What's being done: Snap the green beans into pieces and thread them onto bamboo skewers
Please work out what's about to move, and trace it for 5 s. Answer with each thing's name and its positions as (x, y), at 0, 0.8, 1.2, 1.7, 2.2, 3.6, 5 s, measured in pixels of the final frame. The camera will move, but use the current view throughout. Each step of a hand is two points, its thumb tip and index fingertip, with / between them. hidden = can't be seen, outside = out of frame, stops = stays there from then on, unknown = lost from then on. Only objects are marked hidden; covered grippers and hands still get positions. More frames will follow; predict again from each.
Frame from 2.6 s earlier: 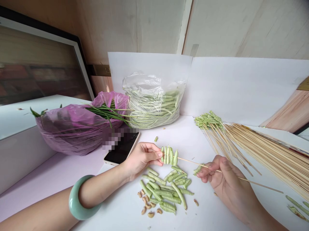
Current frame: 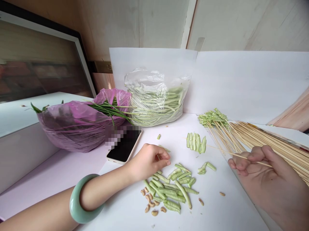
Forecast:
bamboo skewer with green bean pieces: (223, 151) (216, 156) (215, 159) (207, 164) (206, 164) (204, 162) (206, 159)
green bean piece: (162, 178) (165, 176) (166, 153) (166, 152) (167, 150) (167, 150) (169, 146)
left hand: (171, 163)/(170, 164) (165, 176)/(169, 179) (174, 150)/(166, 150) (173, 149)/(167, 148) (173, 151)/(168, 147) (170, 150)/(167, 149) (168, 144)/(167, 144)
right hand: (258, 147)/(255, 163) (249, 150)/(244, 163) (254, 154)/(245, 169) (248, 159)/(235, 176) (253, 167)/(234, 179) (242, 160)/(225, 176) (240, 153)/(228, 170)

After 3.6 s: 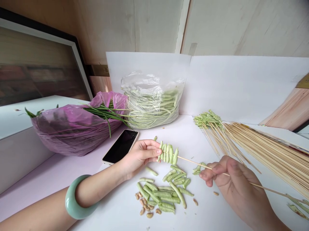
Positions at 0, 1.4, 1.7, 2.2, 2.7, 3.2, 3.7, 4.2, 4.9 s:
bamboo skewer with green bean pieces: (196, 162) (198, 159) (196, 162) (195, 165) (194, 166) (196, 163) (190, 170) stops
green bean piece: (160, 151) (163, 148) (161, 151) (161, 154) (161, 155) (161, 150) (156, 155) (155, 156) (153, 155)
left hand: (164, 151)/(162, 151) (162, 146)/(162, 145) (164, 151)/(162, 150) (166, 155)/(162, 155) (166, 156)/(162, 157) (165, 152)/(163, 158) (170, 163)/(168, 161) stops
right hand: (230, 160)/(215, 176) (228, 153)/(218, 169) (223, 156)/(214, 171) (224, 158)/(214, 175) (223, 160)/(214, 177) (230, 160)/(216, 176) (223, 167)/(209, 182) (222, 168)/(212, 186) (217, 164)/(205, 181)

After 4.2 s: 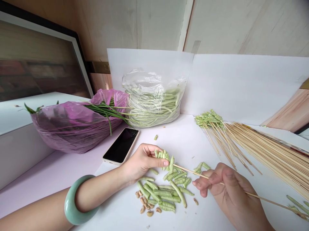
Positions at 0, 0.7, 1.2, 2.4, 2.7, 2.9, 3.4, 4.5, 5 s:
bamboo skewer with green bean pieces: (191, 171) (192, 170) (196, 165) (194, 170) (194, 166) (194, 166) (193, 165) (181, 145) (183, 146)
green bean piece: (156, 155) (154, 154) (160, 149) (163, 158) (163, 155) (162, 154) (161, 154) (153, 143) (157, 142)
left hand: (172, 164)/(169, 161) (173, 164)/(168, 161) (167, 155)/(163, 156) (169, 159)/(164, 157) (168, 154)/(165, 155) (169, 156)/(166, 156) (169, 158)/(165, 156) (162, 142)/(157, 145) (164, 144)/(161, 143)
right hand: (225, 168)/(214, 186) (219, 164)/(207, 181) (222, 160)/(212, 175) (220, 164)/(209, 179) (219, 161)/(209, 175) (218, 160)/(210, 175) (217, 157)/(209, 172) (212, 151)/(211, 149) (215, 152)/(212, 152)

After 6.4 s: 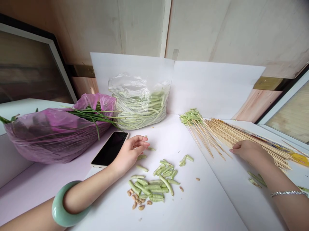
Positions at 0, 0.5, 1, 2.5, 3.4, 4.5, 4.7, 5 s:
bamboo skewer: hidden (233, 145) (247, 128) (196, 163) (197, 169) (196, 174) (202, 162) (204, 161)
green bean piece: (141, 157) (141, 157) (141, 157) (151, 151) (153, 153) (157, 160) (172, 150) (174, 149)
left hand: (149, 144)/(148, 141) (144, 149)/(148, 144) (140, 158)/(149, 152) (155, 148)/(157, 149) (158, 151)/(159, 152) (163, 165)/(161, 161) (157, 151)/(158, 154) (157, 176)/(167, 169)
right hand: (233, 148)/(235, 148) (234, 146)/(236, 146) (248, 125)/(240, 119) (191, 154)/(180, 166) (187, 159)/(177, 170) (182, 165)/(172, 176) (199, 151)/(186, 162) (201, 147)/(189, 158)

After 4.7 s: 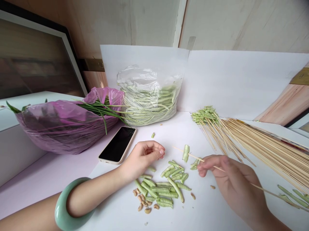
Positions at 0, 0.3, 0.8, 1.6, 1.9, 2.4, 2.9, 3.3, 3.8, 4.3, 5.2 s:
bamboo skewer: (224, 171) (227, 170) (225, 172) (219, 184) (219, 183) (220, 183) (220, 184) (217, 188) (226, 178) (219, 180) (217, 188)
green bean piece: (186, 153) (189, 152) (187, 154) (177, 160) (177, 160) (178, 161) (177, 165) (173, 170) (183, 159) (179, 162) (175, 166)
green bean piece: (166, 171) (168, 170) (166, 162) (164, 150) (164, 152) (164, 154) (167, 161) (170, 168) (179, 158) (175, 160) (171, 164)
green bean piece: (152, 169) hidden hidden hidden hidden hidden hidden hidden (151, 166) (163, 152) (165, 160)
left hand: (167, 152)/(167, 155) (165, 178)/(177, 171) (158, 164)/(172, 162) (169, 158)/(167, 153) (169, 153)/(168, 155) (169, 154)/(166, 156) (171, 163)/(169, 161) (174, 171)/(173, 170) (148, 168)/(151, 170) (164, 156)/(163, 156) (171, 163)/(167, 160)
right hand: (221, 157)/(202, 168) (224, 152)/(207, 164) (222, 157)/(206, 170) (204, 169)/(192, 178) (205, 168)/(192, 179) (205, 168)/(193, 180) (205, 170)/(194, 186) (199, 175)/(188, 190) (213, 161)/(199, 175) (208, 164)/(195, 178) (201, 174)/(190, 186)

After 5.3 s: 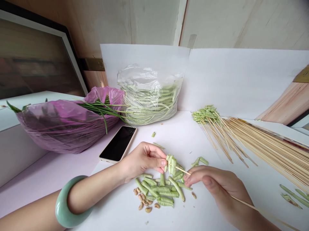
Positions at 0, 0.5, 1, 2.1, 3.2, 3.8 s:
bamboo skewer: (217, 189) (225, 179) (224, 180) (222, 183) (222, 184) (232, 169)
green bean piece: (174, 166) (184, 156) (181, 158) (179, 159) (176, 162) (192, 147)
green bean piece: (171, 164) (181, 154) (178, 156) (175, 157) (173, 160) (189, 145)
green bean piece: (167, 163) (177, 153) (175, 154) (173, 155) (170, 158) (186, 143)
green bean piece: (159, 146) (159, 146) (153, 153) (163, 151) (167, 157) (183, 141)
left hand: (172, 164)/(168, 161) (160, 151)/(165, 144) (151, 151)/(155, 157) (168, 151)/(170, 152) (171, 157)/(175, 151) (158, 177)/(170, 182)
right hand: (199, 175)/(189, 187) (214, 162)/(199, 176) (210, 162)/(198, 178) (206, 169)/(195, 181) (200, 169)/(190, 180) (223, 154)/(208, 161)

